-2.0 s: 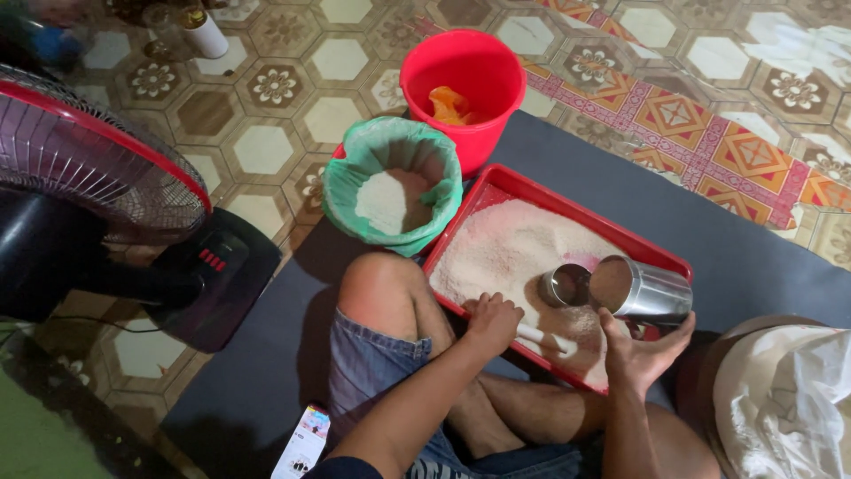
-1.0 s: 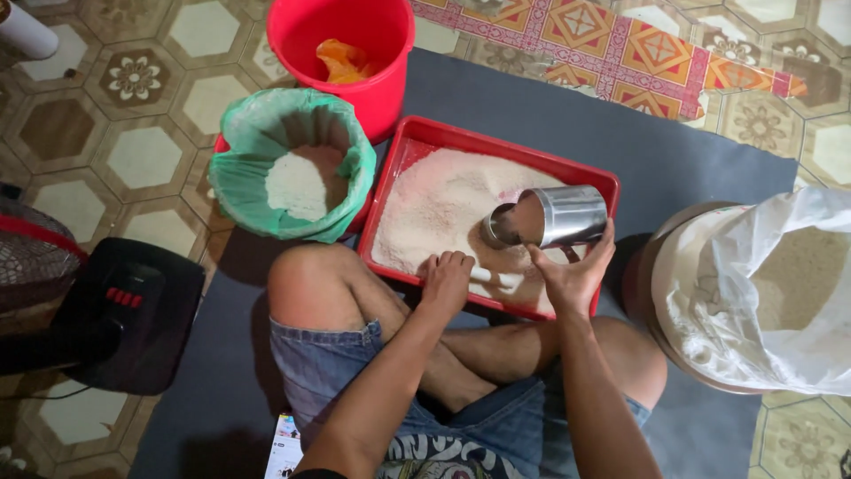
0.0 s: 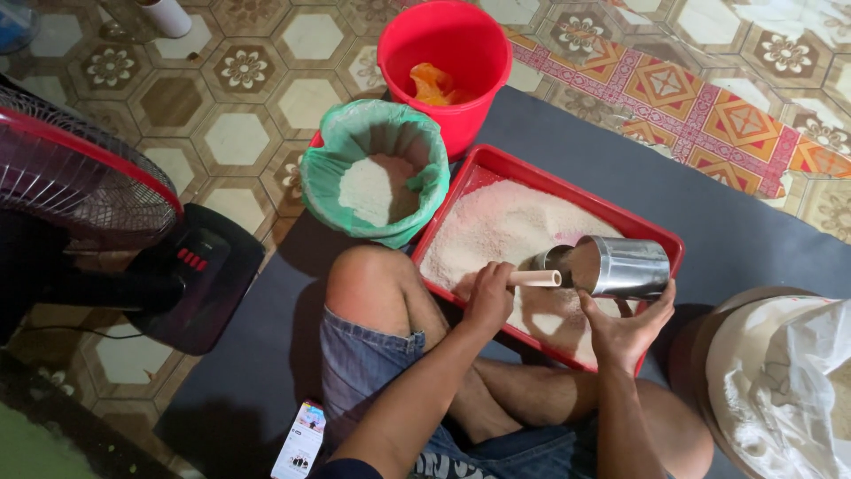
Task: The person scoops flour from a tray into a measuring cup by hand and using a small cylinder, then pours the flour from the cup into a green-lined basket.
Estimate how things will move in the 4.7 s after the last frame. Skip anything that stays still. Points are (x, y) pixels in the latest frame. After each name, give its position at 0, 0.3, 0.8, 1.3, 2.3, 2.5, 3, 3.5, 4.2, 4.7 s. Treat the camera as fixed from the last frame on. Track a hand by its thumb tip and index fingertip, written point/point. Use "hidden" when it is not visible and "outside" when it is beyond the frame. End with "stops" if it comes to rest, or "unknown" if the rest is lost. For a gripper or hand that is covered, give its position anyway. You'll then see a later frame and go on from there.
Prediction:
large steel mug: (622, 267) (621, 264) (624, 263) (627, 261) (625, 258) (623, 257) (617, 252) (638, 296) (605, 301) (614, 295)
white plastic tube: (529, 278) (528, 280) (548, 307) (548, 307) (528, 269) (526, 268) (523, 263) (493, 241) stops
left hand: (511, 283)/(515, 273) (519, 290)/(522, 274) (519, 304)/(552, 276) (518, 300)/(550, 271) (522, 283)/(527, 270) (524, 282)/(528, 269) (521, 274)/(522, 270) (490, 259)/(483, 235) (539, 280)/(527, 276) (545, 264)/(545, 258)
right hand: (579, 295)/(672, 278) (580, 292)/(673, 277) (582, 291)/(678, 277) (585, 292)/(683, 275) (580, 290)/(682, 273) (580, 288)/(682, 272) (582, 285)/(663, 264) (603, 306)/(686, 292) (571, 302)/(633, 305) (597, 296)/(647, 300)

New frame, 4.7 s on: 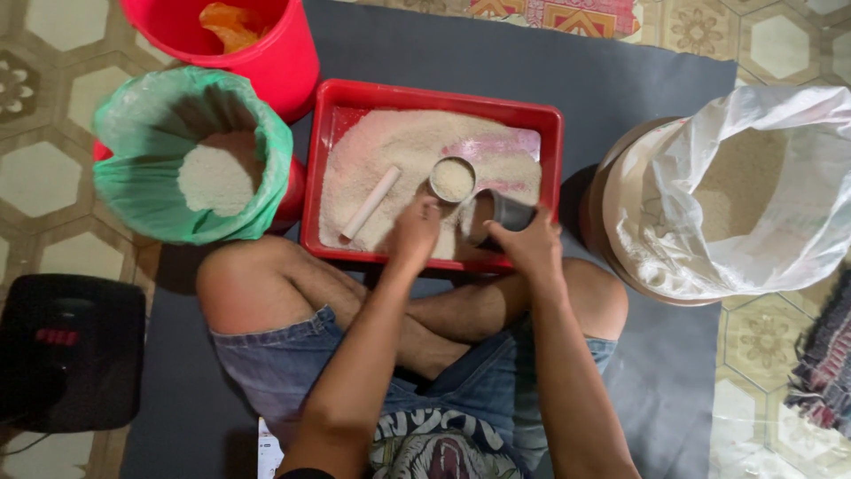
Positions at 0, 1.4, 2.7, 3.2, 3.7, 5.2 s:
large steel mug: (503, 218) (508, 167) (543, 179) (541, 179) (540, 177) (513, 200)
small steel measuring cup: (452, 180) (452, 180) (452, 180) (452, 180) (452, 180) (425, 177)
white plastic tube: (371, 202) (393, 186) (447, 197) (422, 171) (458, 191) (430, 235)
left hand: (432, 210)/(434, 203) (388, 215)/(380, 190) (443, 227)/(433, 210) (426, 207)/(412, 190) (440, 219)/(438, 203) (447, 198)/(400, 149)
right hand: (486, 227)/(536, 209) (488, 216)/(543, 166) (519, 200)/(595, 183) (520, 199)/(591, 184) (517, 199)/(589, 183) (483, 210)/(539, 182)

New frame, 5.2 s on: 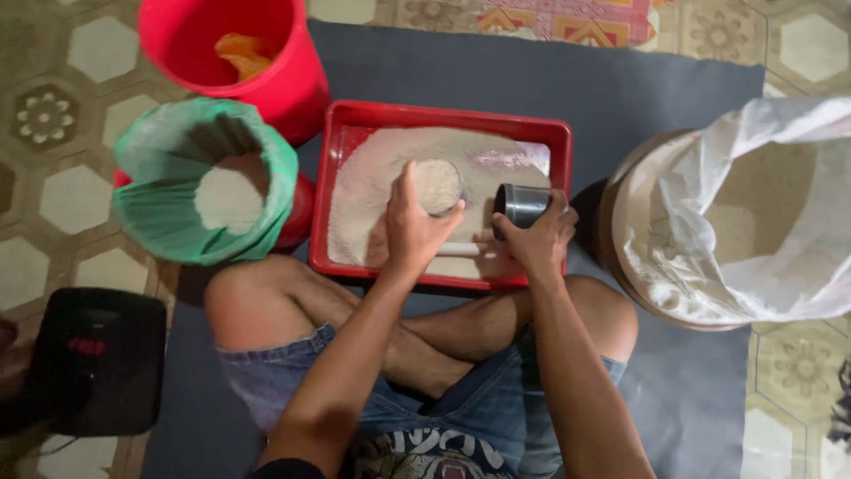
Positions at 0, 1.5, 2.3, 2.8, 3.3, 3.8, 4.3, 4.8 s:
large steel mug: (527, 209) (513, 204) (517, 202) (519, 196) (520, 155) (435, 174) (518, 181) (435, 208)
small steel measuring cup: (435, 188) (186, 174) (227, 164) (382, 186) (386, 210) (395, 207) (378, 214) (383, 225)
left hand: (458, 208)/(410, 160) (130, 155)/(161, 153) (203, 139)/(171, 139) (376, 171)/(351, 176) (410, 222)/(356, 195) (421, 218)/(367, 195) (405, 224)/(345, 205) (408, 242)/(346, 210)
right hand: (495, 219)/(554, 191) (489, 216)/(549, 190) (491, 213)/(549, 188) (490, 211)/(548, 183) (493, 176)/(547, 137) (426, 208)/(456, 151) (496, 197)/(550, 161) (419, 243)/(454, 191)

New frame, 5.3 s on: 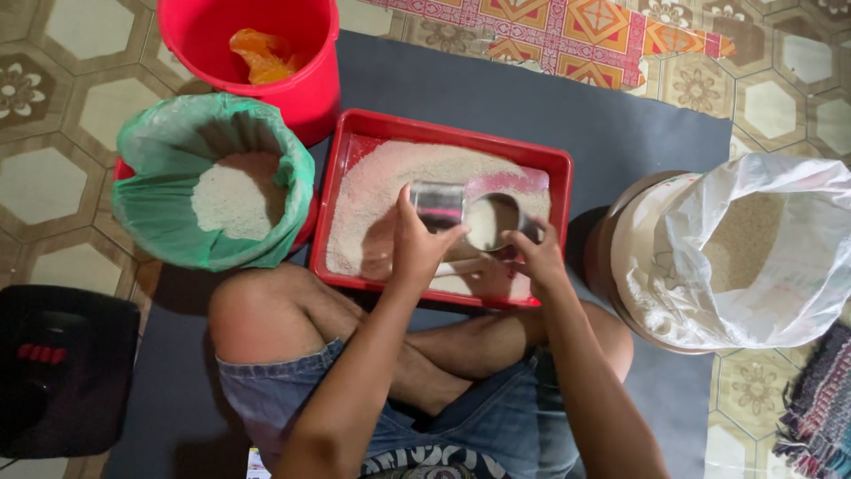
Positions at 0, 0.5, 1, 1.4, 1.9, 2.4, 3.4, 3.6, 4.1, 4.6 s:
large steel mug: (500, 222) (542, 206) (528, 197) stops
small steel measuring cup: (437, 204) (478, 201) (477, 212) stops
white plastic tube: (455, 267) (455, 267) (455, 267) (460, 272) (456, 273) (460, 278) (451, 280) (452, 274) (446, 269) (435, 258)
left hand: (468, 229)/(408, 185) (465, 232)/(472, 225) (422, 303)/(420, 275) (427, 299)/(427, 275) (430, 294)/(430, 274) (441, 303)/(434, 273) (429, 286)/(432, 273) (424, 279)/(429, 267) (416, 276)/(425, 260) (410, 272)/(414, 252)
right hand: (500, 233)/(536, 218) (533, 222)/(587, 215) (503, 224)/(574, 200) (498, 226)/(577, 201) (493, 230)/(570, 201) (493, 233)/(568, 202) (491, 235)/(566, 202) stops

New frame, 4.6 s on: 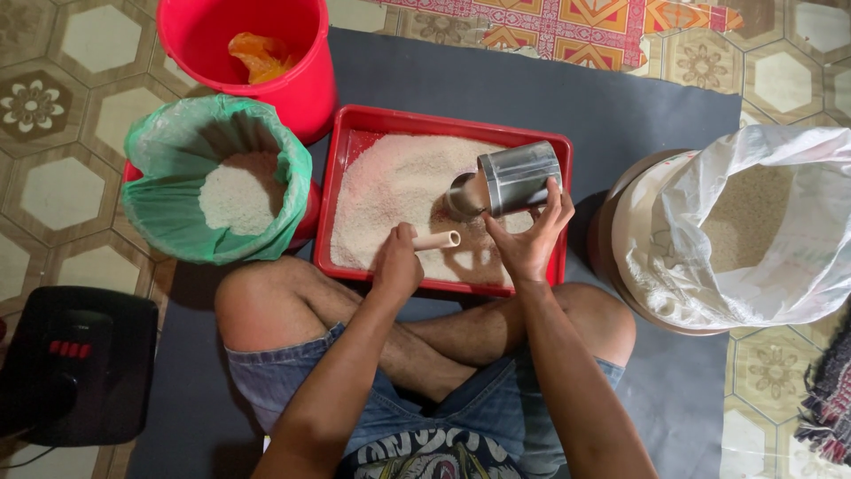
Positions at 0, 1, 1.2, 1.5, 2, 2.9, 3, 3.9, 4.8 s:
large steel mug: (519, 178) (507, 163) (508, 159) (534, 179) (506, 237) (537, 223) (536, 228) (458, 225) (516, 162)
white plastic tube: (431, 241) (430, 244) (425, 238) (387, 185) (376, 145) (418, 200) (413, 203) (397, 208) (402, 194)
left hand: (409, 257)/(412, 237) (413, 252)/(419, 237) (410, 249)/(411, 235) (382, 218)/(370, 199) (362, 180)/(358, 154) (395, 226)/(400, 203) (392, 228)/(387, 209) (426, 217)/(431, 210) (411, 226)/(397, 211)
right hand: (483, 217)/(554, 179) (480, 208)/(536, 165) (484, 202)/(530, 166) (501, 215)/(556, 171) (490, 253)/(533, 214) (506, 238)/(562, 205) (509, 240)/(563, 211) (433, 241)/(481, 210) (488, 193)/(538, 136)

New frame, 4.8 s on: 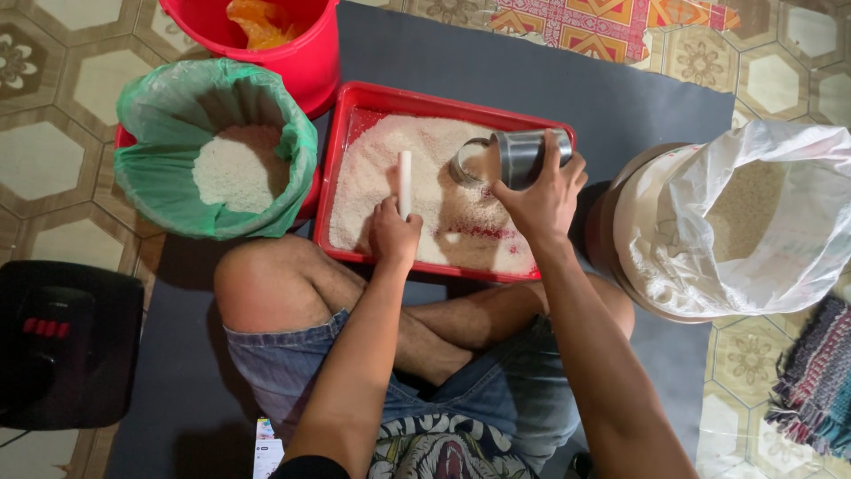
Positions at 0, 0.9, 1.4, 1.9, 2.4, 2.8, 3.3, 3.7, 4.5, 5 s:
large steel mug: (527, 158) (511, 150) (579, 183) (577, 187) (576, 187) (577, 188) (576, 188) (575, 189) (577, 188) (533, 200)
white plastic tube: (404, 185) (390, 171) (468, 178) (505, 178) (490, 161) (467, 149) (474, 144) (489, 157) (472, 233) (472, 233)
left hand: (412, 217)/(398, 202) (407, 199)/(397, 191) (466, 205)/(455, 194) (498, 205)/(477, 201) (488, 191)/(465, 190) (469, 180)/(448, 184) (469, 176)/(450, 178) (477, 189)/(462, 179) (437, 257)/(435, 243) (498, 184)/(465, 134)
right hand: (496, 189)/(549, 133) (494, 192)/(516, 129) (534, 212)/(615, 171) (538, 210)/(618, 177) (538, 208)/(616, 177) (540, 206)/(617, 177) (540, 206)/(616, 178) (541, 206)/(615, 178) (542, 205)/(617, 180) (509, 219)/(564, 181)

